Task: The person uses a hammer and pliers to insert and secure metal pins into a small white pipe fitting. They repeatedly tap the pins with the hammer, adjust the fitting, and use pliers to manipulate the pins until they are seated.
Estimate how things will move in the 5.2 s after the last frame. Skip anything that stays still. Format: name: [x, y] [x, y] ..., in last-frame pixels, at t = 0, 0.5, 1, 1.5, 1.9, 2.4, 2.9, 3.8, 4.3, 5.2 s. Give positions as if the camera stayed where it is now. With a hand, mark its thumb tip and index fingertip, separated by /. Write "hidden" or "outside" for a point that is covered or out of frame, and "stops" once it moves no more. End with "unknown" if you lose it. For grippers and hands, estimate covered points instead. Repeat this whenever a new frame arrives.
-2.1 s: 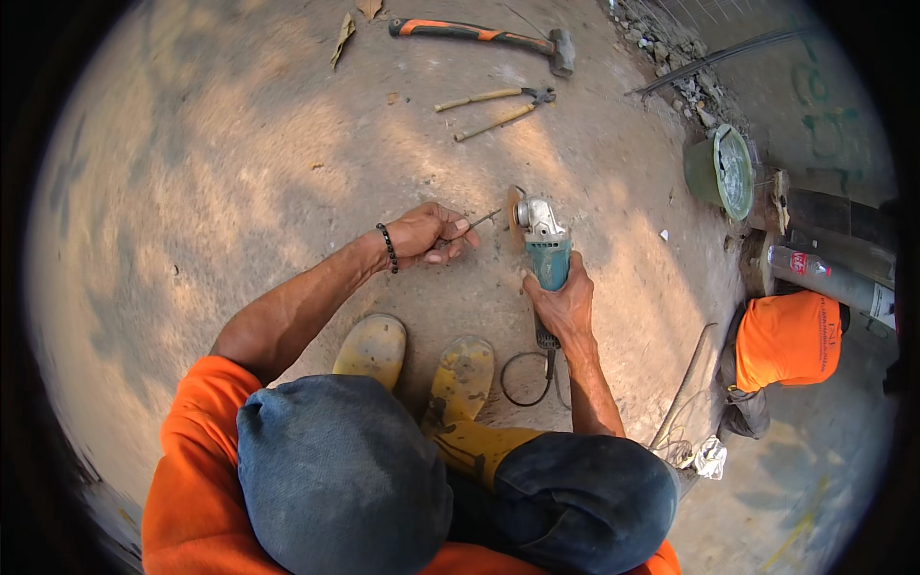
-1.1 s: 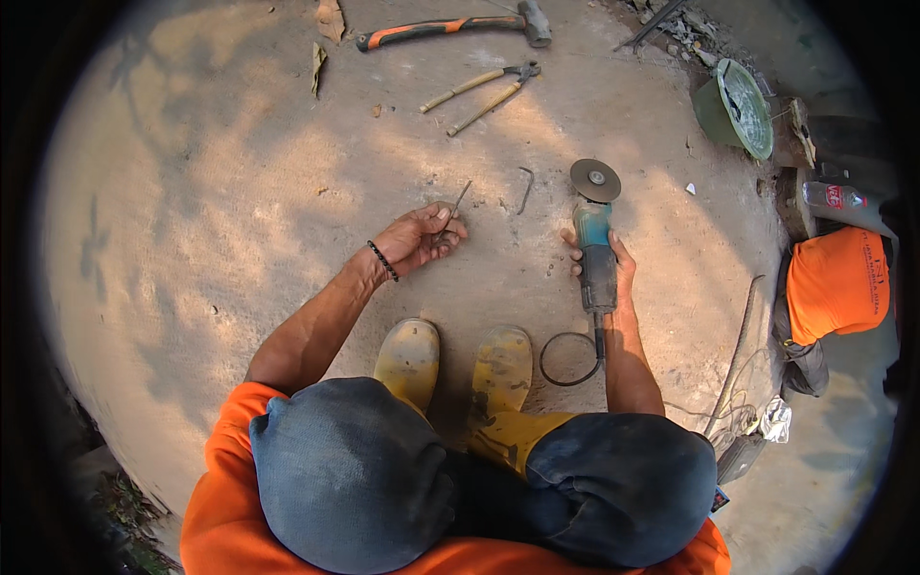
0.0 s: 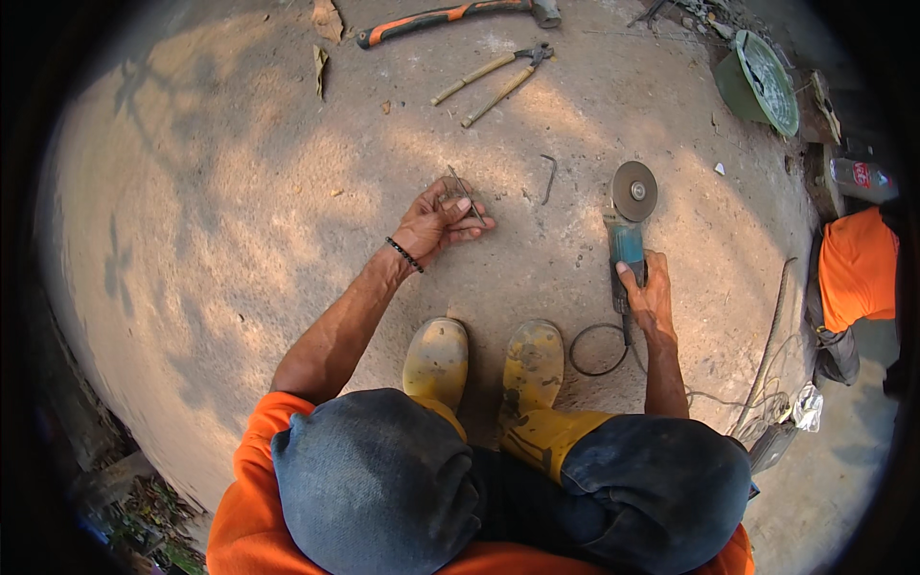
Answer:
wooden tool handle with metal ferrule: hidden hidden outside outside outside outside [439, 125] [462, 168] [473, 189] [473, 189]
short thin metal rod: [463, 193] [466, 190] [470, 187] [393, 99] [375, 90] [355, 80] [338, 72] [410, 211] [419, 197] [369, 228]
left hand: [467, 201]/[471, 192] [475, 203]/[470, 201] [478, 197]/[474, 177] [396, 101]/[391, 104] [347, 85]/[346, 82] [354, 92]/[354, 86] [332, 88]/[326, 76] [416, 205]/[407, 206] [420, 188]/[409, 177] [354, 218]/[358, 214]
right hand: [621, 268]/[638, 255] [705, 366]/[728, 358] unknown

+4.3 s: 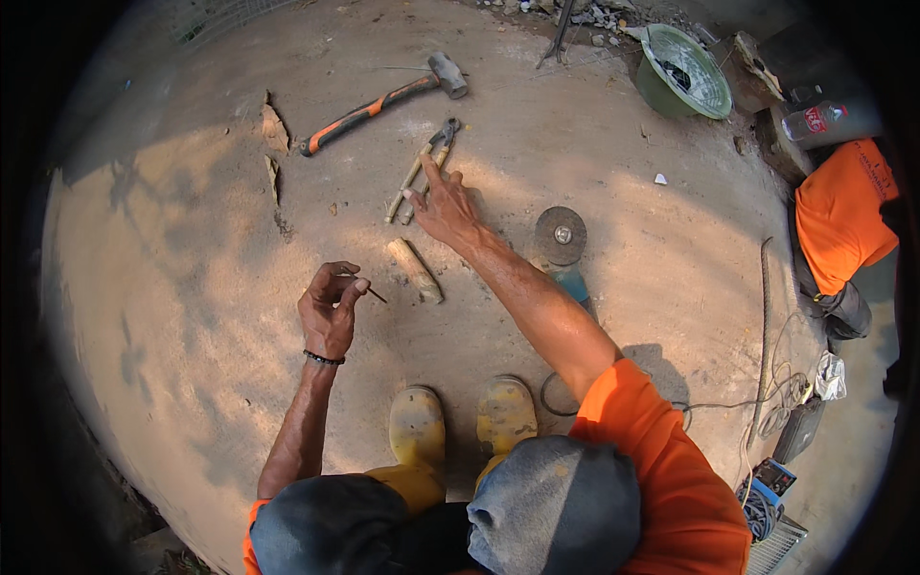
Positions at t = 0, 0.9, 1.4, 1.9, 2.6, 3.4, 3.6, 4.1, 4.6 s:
sledgehammer with orange and black handle: [381, 105] [366, 110] [356, 117] [356, 117] [356, 117] [383, 123] [404, 131] [467, 281] [464, 322]
wooden tool handle with metal ferrule: [415, 270] [415, 270] [399, 266] [402, 277] [404, 284] [391, 290] [391, 289] [398, 292] [398, 295]
short thin metal rod: [367, 287] [332, 319] [340, 294] [351, 279] [376, 287] hidden hidden hidden hidden
left hand: [365, 280]/[356, 271] [318, 312]/[323, 308] [320, 283]/[325, 277] [338, 279]/[340, 269] [368, 292]/[374, 278] [390, 300]/[392, 280] [384, 295]/[384, 274] [387, 295]/[394, 276] [387, 293]/[391, 270]
right hand: [412, 197]/[434, 168] [366, 122]/[394, 101] [415, 285]/[410, 252] [392, 293]/[386, 266] [398, 294]/[384, 274] [369, 123]/[391, 104] [396, 129]/[415, 107] [468, 295]/[482, 290] [479, 341]/[484, 311]

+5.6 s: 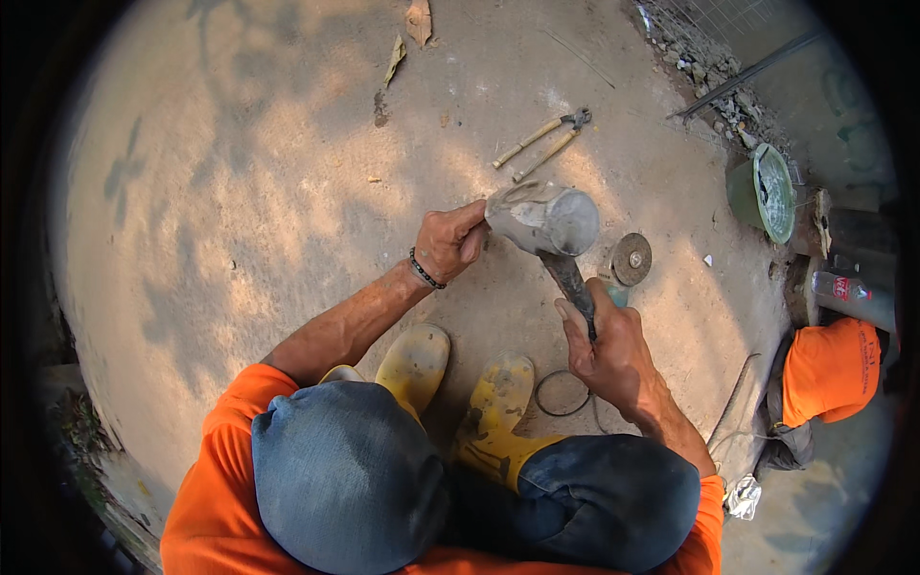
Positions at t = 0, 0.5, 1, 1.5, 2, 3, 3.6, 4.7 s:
sledgehammer with orange and black handle: [578, 295] [577, 288] [536, 303] [511, 313] [511, 313] [511, 313] [511, 313] [567, 276]
wooden tool handle with metal ferrule: [483, 232] [484, 232] [471, 215] [504, 259] [499, 292] [545, 284] [509, 251] [478, 233]
short thin metal rod: hidden hidden [439, 153] [492, 205] [473, 208] [538, 256] hidden hidden
left hand: [474, 224]/[490, 215] [479, 219]/[498, 213] [444, 154]/[454, 168] [480, 176]/[500, 203] [442, 131]/[465, 163] [530, 250]/[541, 242] [505, 217]/[515, 207] [472, 220]/[484, 215]
right hand: [565, 317]/[581, 298] [562, 312]/[577, 306] [527, 273]/[525, 305] [478, 274]/[488, 280] [478, 307]/[486, 311] [512, 282]/[523, 266] [486, 256]/[495, 230] [569, 265]/[558, 275]

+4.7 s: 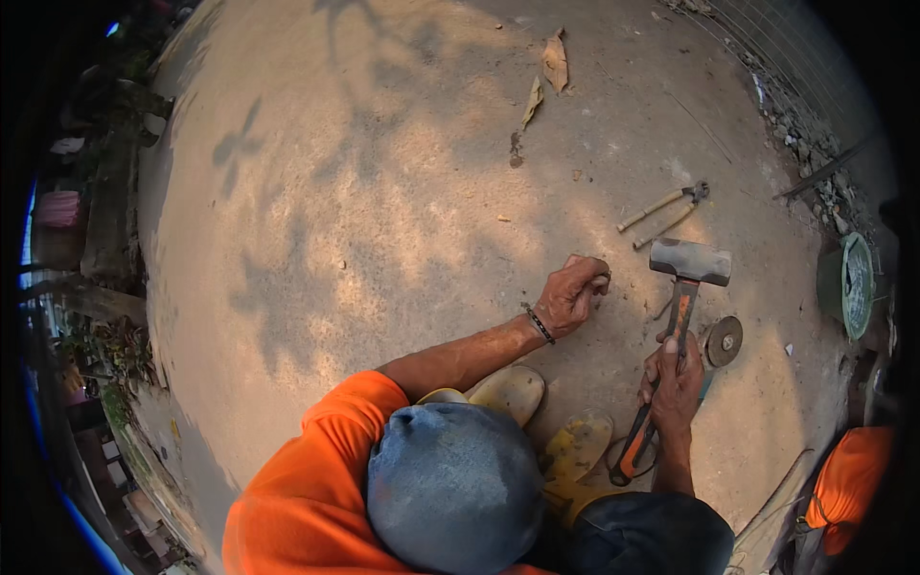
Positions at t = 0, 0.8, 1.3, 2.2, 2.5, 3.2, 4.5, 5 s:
sledgehammer with orange and black handle: [670, 352] [667, 362] [620, 376] [620, 376] [620, 376] [620, 376] [664, 333] [680, 337]
wooden tool handle with metal ferrule: [595, 292] [573, 270] [605, 315] [622, 324] [619, 314] [587, 244] hidden [597, 250]
short thin metal rod: hidden hidden [605, 254] [639, 271] [630, 275] [587, 224] hidden hidden
left hand: [591, 278]/[604, 277] [580, 253]/[584, 255] [603, 250]/[605, 269] [637, 281]/[642, 275] [632, 279]/[636, 266] [585, 224]/[594, 216] [596, 233]/[609, 221] [600, 236]/[612, 228]
right hand: [673, 341]/[659, 348] [646, 362]/[656, 364] [589, 324]/[608, 307] [603, 327]/[620, 301] [599, 311]/[617, 280] [577, 250]/[580, 232] [649, 354]/[670, 341] [661, 361]/[677, 356]

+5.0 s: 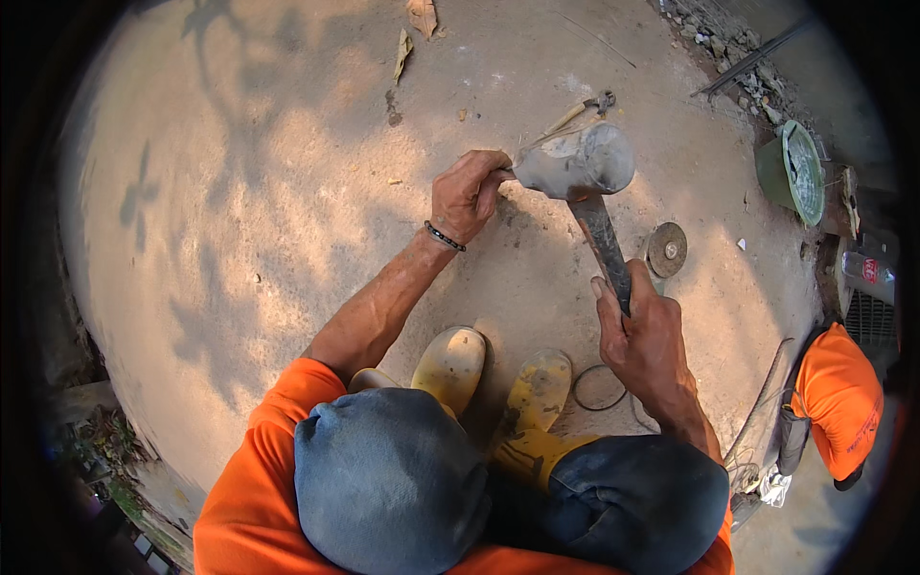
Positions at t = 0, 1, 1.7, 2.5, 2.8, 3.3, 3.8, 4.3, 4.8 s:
sledgehammer with orange and black handle: [609, 259] [604, 252] [578, 242] [557, 309] stops
wooden tool handle with metal ferrule: [496, 187] [491, 192] [486, 211] [481, 234] [505, 289] [513, 260] [459, 223] [465, 247] [509, 263]
short thin metal rod: hidden hidden hidden [513, 162] [579, 226] [607, 258] [588, 269] [574, 277] [588, 277]
left hand: [496, 171]/[506, 160] [493, 175]/[496, 166] [480, 174]/[487, 163] [500, 161]/[507, 181] [553, 248]/[542, 259] [526, 270]/[534, 234] [451, 244]/[451, 203] [455, 266]/[457, 238] [514, 286]/[530, 255]
right hand: [595, 290]/[613, 280] [591, 282]/[609, 270] [583, 277]/[602, 267] [559, 275]/[579, 292] [579, 214]/[578, 220] [605, 251]/[596, 248] [547, 286]/[554, 287] [559, 275]/[559, 270] [585, 283]/[595, 258]

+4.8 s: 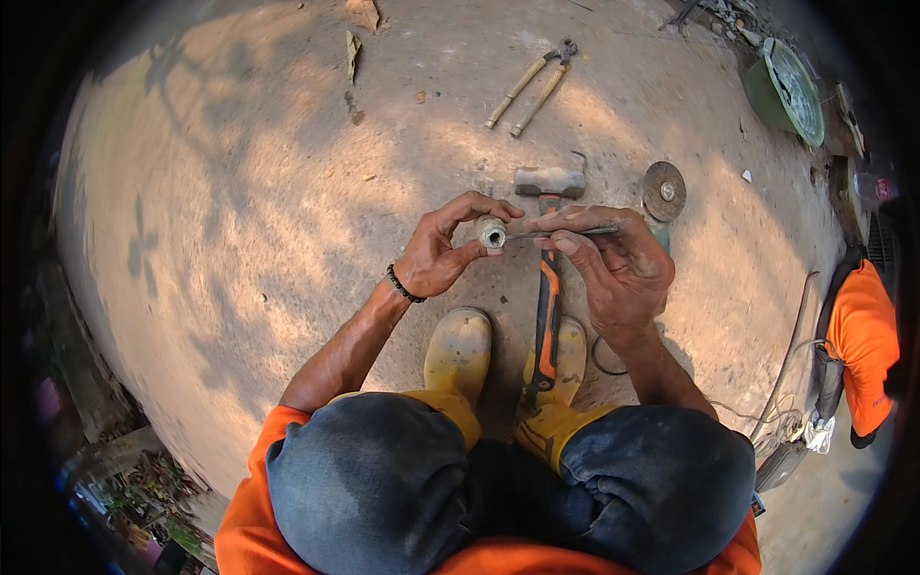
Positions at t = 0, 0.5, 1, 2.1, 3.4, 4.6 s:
sledgehammer with orange and black handle: [549, 273] [549, 273] [549, 273] [549, 273] [598, 278] [592, 273]
short thin metal rod: [561, 233] [513, 232] [500, 228] [490, 231] hidden hidden
left hand: [500, 257]/[508, 222] [485, 238]/[499, 214] [497, 237]/[501, 206] [485, 233]/[493, 222] [475, 239]/[494, 217] [495, 243]/[487, 210]
right hand: [560, 240]/[563, 210] [510, 244]/[501, 225] [504, 240]/[496, 219] [540, 258]/[556, 242] [602, 320]/[614, 294] [599, 308]/[611, 289]

